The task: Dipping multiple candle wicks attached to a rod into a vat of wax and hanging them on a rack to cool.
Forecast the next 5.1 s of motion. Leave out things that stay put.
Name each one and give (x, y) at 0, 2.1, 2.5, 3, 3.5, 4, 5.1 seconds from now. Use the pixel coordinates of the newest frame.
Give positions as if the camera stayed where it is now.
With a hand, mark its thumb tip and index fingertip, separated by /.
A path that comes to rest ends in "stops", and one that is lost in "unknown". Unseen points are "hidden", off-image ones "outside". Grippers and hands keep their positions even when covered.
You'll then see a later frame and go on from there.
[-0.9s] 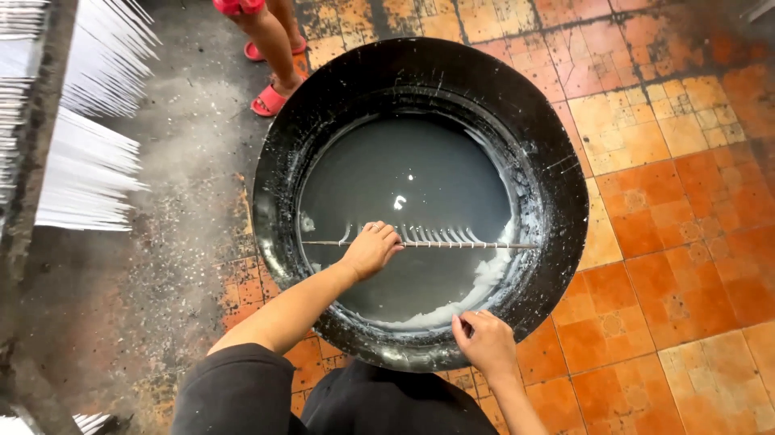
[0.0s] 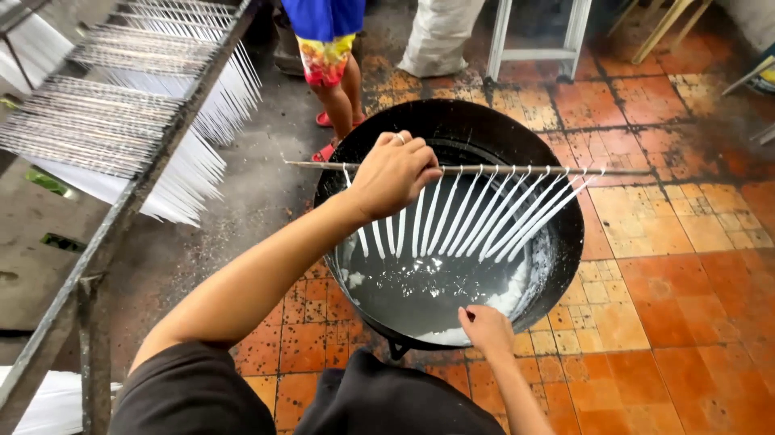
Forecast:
wooden rod with hanging white candles: (466, 179) hidden (458, 44) (460, 163) (435, 224) (447, 188) hidden
right hand: (459, 309)/(469, 324) (467, 305)/(478, 325) (469, 307)/(481, 328) (463, 308)/(478, 330) (458, 310)/(466, 324) (462, 309)/(475, 330) (319, 336)/(322, 337)

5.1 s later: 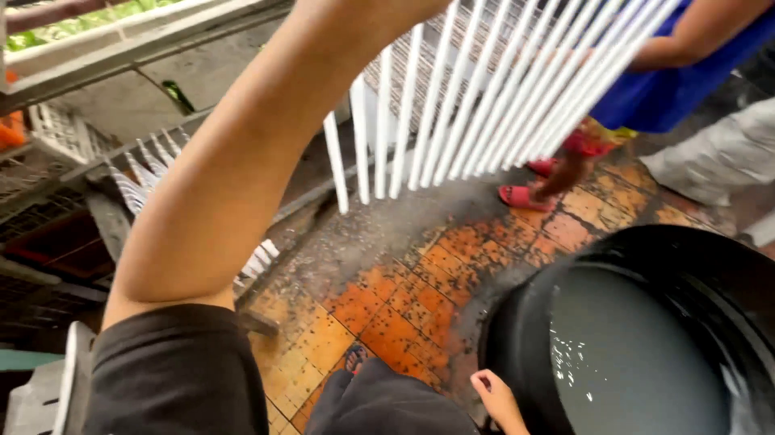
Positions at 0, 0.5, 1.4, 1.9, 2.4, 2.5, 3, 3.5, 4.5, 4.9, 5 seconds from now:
wooden rod with hanging white candles: hidden hidden (259, 114) (242, 146) (221, 154) (221, 155) (223, 162) stops
right hand: (473, 381)/(472, 383) (544, 50)/(531, 56) (354, 131)/(358, 141) (319, 150)/(319, 154) (325, 158)/(324, 161) (327, 159)/(326, 163) (331, 164)/(330, 167) (330, 162)/(330, 166) (308, 165)/(308, 168) (335, 134)/(334, 136) (353, 119)/(352, 120)

